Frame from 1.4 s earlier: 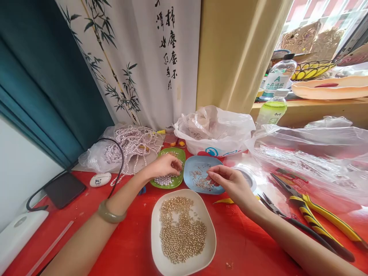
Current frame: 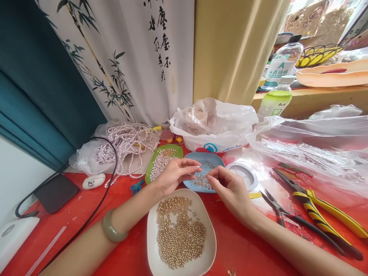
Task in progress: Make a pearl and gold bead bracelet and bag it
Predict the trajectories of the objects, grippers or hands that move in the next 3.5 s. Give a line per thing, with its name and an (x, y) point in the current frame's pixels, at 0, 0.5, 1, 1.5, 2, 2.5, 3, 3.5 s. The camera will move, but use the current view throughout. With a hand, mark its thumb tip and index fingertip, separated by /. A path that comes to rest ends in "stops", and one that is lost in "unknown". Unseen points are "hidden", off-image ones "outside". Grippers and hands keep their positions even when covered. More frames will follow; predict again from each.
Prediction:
thin beading wire piece: (204, 176) (205, 176) (205, 175) (205, 175) (206, 171) (212, 168) (208, 171) (207, 172)
small pearl bead: (200, 169) (201, 172) (202, 172) (202, 172) (206, 170) (213, 166) (208, 170) (208, 171)
left hand: (200, 168)/(200, 165) (201, 169)/(201, 168) (202, 169)/(201, 169) (204, 171)/(201, 170) (199, 169)/(200, 165) (190, 179)/(194, 182) (190, 200)/(189, 210) (188, 200)/(186, 207)
right hand: (209, 176)/(211, 184) (210, 178)/(211, 185) (210, 178)/(212, 186) (209, 178)/(210, 185) (209, 172)/(208, 177) (212, 167)/(211, 162) (209, 172)/(208, 170) (209, 173)/(207, 171)

